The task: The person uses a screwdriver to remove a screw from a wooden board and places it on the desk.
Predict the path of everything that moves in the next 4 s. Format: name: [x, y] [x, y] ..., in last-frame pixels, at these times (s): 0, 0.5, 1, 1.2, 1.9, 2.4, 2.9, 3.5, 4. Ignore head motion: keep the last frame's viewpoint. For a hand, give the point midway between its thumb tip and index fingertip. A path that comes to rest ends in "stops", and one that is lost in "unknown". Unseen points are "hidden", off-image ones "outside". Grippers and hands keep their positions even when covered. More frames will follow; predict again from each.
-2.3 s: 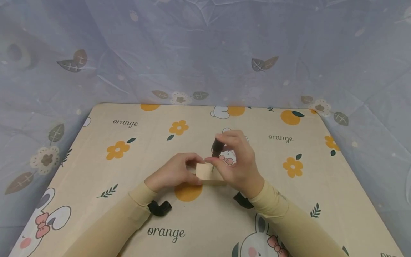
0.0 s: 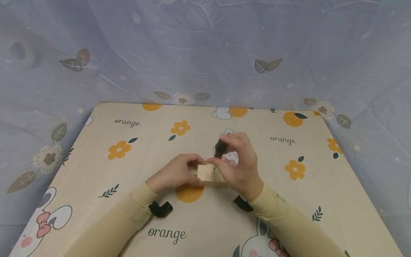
black-handled screwdriver: [218, 153] [218, 154] [216, 154] [217, 153] [232, 143] [247, 140] [245, 145] [243, 150] [240, 158]
small metal screw: [214, 173] [214, 173] [213, 172] [213, 172] [213, 174] hidden hidden [211, 158] [194, 157]
left hand: [205, 175] [205, 175] [205, 175] [205, 175] [209, 170] [215, 173] [219, 174] [210, 159] [192, 155]
right hand: [214, 147] [217, 145] [216, 145] [217, 144] [234, 131] [247, 122] [242, 131] [239, 136] [236, 142]

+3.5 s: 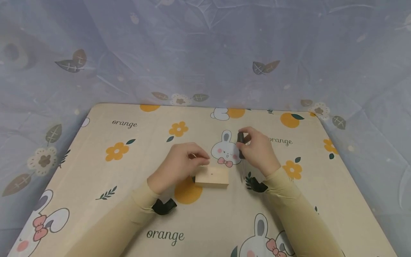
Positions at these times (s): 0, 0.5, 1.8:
black-handled screwdriver: [241, 151] [238, 159] [233, 165]
small metal screw: [209, 160] [192, 159] hidden
left hand: [209, 161] [190, 156] [189, 161]
right hand: [237, 137] [234, 143] [229, 150]

